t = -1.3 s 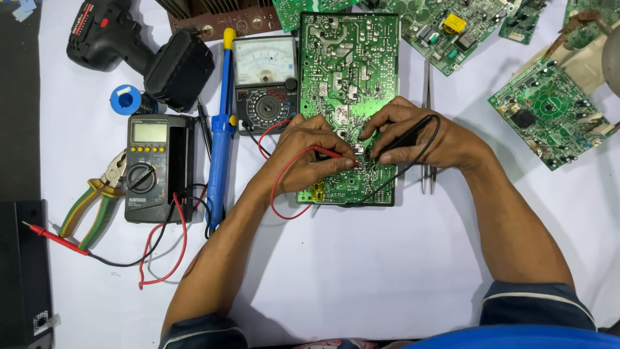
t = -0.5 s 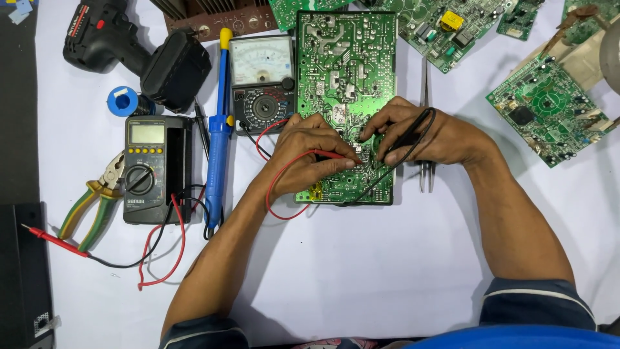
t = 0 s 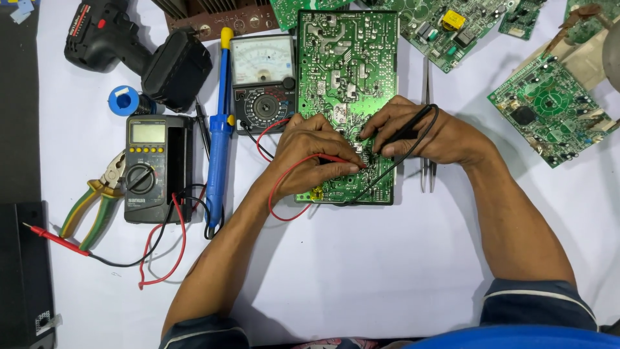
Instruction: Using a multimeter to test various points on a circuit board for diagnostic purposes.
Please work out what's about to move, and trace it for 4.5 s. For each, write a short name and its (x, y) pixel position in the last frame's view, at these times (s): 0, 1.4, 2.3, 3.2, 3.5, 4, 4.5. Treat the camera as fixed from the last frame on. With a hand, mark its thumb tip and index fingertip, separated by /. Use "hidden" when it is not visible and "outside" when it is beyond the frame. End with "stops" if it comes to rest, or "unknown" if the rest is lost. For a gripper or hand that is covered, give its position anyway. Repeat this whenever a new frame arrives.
red multimeter probe: (338, 160) (341, 160) (340, 159) (337, 153) (339, 153) (354, 150) (392, 133)
black multimeter probe: (403, 131) (405, 131) (405, 129) (404, 130) (402, 125) (382, 149) (399, 143)
left hand: (362, 170)/(362, 164) (361, 170)/(362, 164) (361, 168)/(361, 161) (359, 163)/(358, 156) (362, 163)/(359, 155) (370, 146)/(364, 139) outside
right hand: (379, 155)/(373, 152) (383, 158)/(379, 156) (383, 151)/(378, 150) (380, 154)/(375, 149) (378, 146)/(373, 142) (356, 153)/(353, 140) (370, 129)/(362, 129)

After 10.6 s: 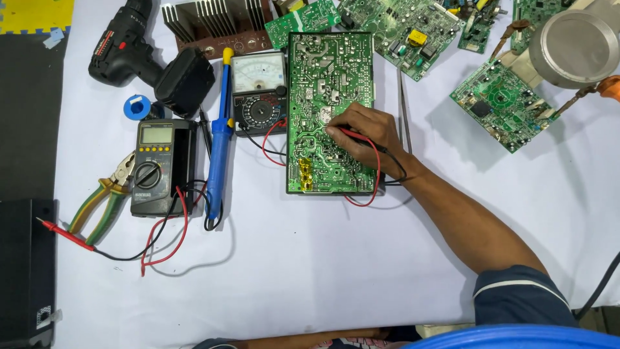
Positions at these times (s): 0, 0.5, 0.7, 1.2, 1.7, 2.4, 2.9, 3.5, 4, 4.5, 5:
red multimeter probe: (352, 134) (344, 130) (343, 139) (344, 144) (294, 112) (303, 134) stops
black multimeter probe: (364, 142) (356, 139) (356, 150) (373, 142) (390, 135) (364, 137) (370, 141) stops
right hand: (327, 128)/(328, 126) (322, 131)/(332, 121) (326, 138)/(329, 134) (330, 136)/(331, 140) (364, 109)/(352, 104) (344, 122)/(343, 119) (347, 129)/(347, 129) (347, 122)/(346, 123) (345, 122)/(345, 124) stops

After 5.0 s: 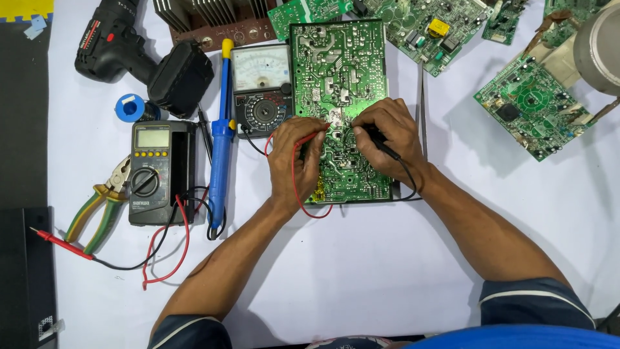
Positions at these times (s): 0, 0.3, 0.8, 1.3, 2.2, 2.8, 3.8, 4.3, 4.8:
red multimeter probe: (309, 137) (307, 138) (313, 138) (312, 138) (307, 140) (299, 143) (303, 139) (303, 139) (296, 135)
black multimeter probe: (382, 145) (384, 147) (387, 147) (382, 152) (380, 158) (374, 159) (379, 154) (378, 153) (366, 151)
left hand: (324, 133)/(325, 127) (321, 137)/(322, 136) (327, 137)/(327, 134) (326, 137)/(326, 134) (320, 138)/(320, 135) (308, 140)/(312, 137) (315, 137)/(318, 133) (316, 136)/(317, 134) (310, 130)/(311, 124)
right hand: (355, 125)/(355, 127) (353, 131)/(354, 136) (356, 131)/(356, 136) (349, 137)/(351, 138) (345, 152)/(353, 148) (342, 154)/(346, 150) (344, 149)/(350, 150) (342, 147)/(349, 148) (335, 144)/(336, 137)

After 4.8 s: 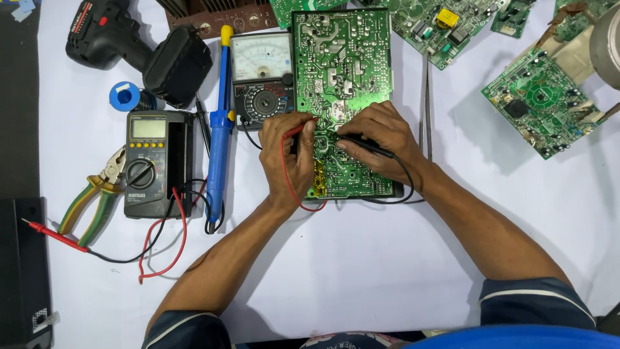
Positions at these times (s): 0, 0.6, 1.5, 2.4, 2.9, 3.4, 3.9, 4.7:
black multimeter probe: (369, 146) (361, 141) (357, 122) (352, 121) (348, 122) (347, 121) (346, 120) (358, 131)
left hand: (312, 124)/(313, 118) (308, 121)/(311, 118) (304, 121)/(307, 107) (314, 118)/(315, 103) (305, 118)/(306, 104) (304, 116)/(305, 102) (305, 115)/(306, 99) (303, 124)/(309, 122)
right hand: (337, 139)/(339, 131) (339, 133)/(334, 122) (341, 120)/(336, 106) (339, 120)/(333, 104) (338, 124)/(330, 106) (337, 125)/(328, 105) (337, 125)/(327, 104) (345, 127)/(334, 119)

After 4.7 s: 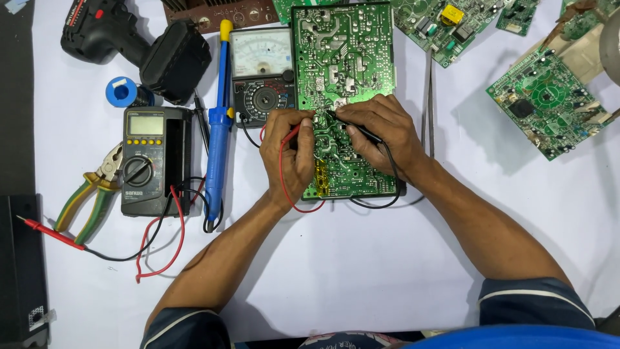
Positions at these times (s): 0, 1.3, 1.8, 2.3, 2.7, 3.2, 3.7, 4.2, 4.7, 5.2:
red multimeter probe: (294, 131) (293, 135) (293, 135) (292, 136) (290, 137) (304, 141) (305, 138) (307, 138) stops
black multimeter probe: (360, 129) (374, 137) (374, 138) (376, 138) (377, 138) (373, 133) (380, 140) (389, 139) stops
left hand: (305, 121)/(311, 119) (302, 123)/(310, 127) (300, 124)/(308, 128) (299, 125)/(308, 130) (299, 125)/(308, 130) (316, 133)/(322, 139) (314, 130)/(322, 134) (318, 130)/(325, 134) stops
right hand: (347, 125)/(336, 117) (357, 131)/(348, 130) (357, 131)/(348, 131) (356, 134)/(348, 133) (360, 132)/(350, 133) (362, 128)/(347, 121) (349, 135)/(348, 134) (357, 135)/(359, 140) (358, 133)/(358, 141) (362, 130)/(361, 138)

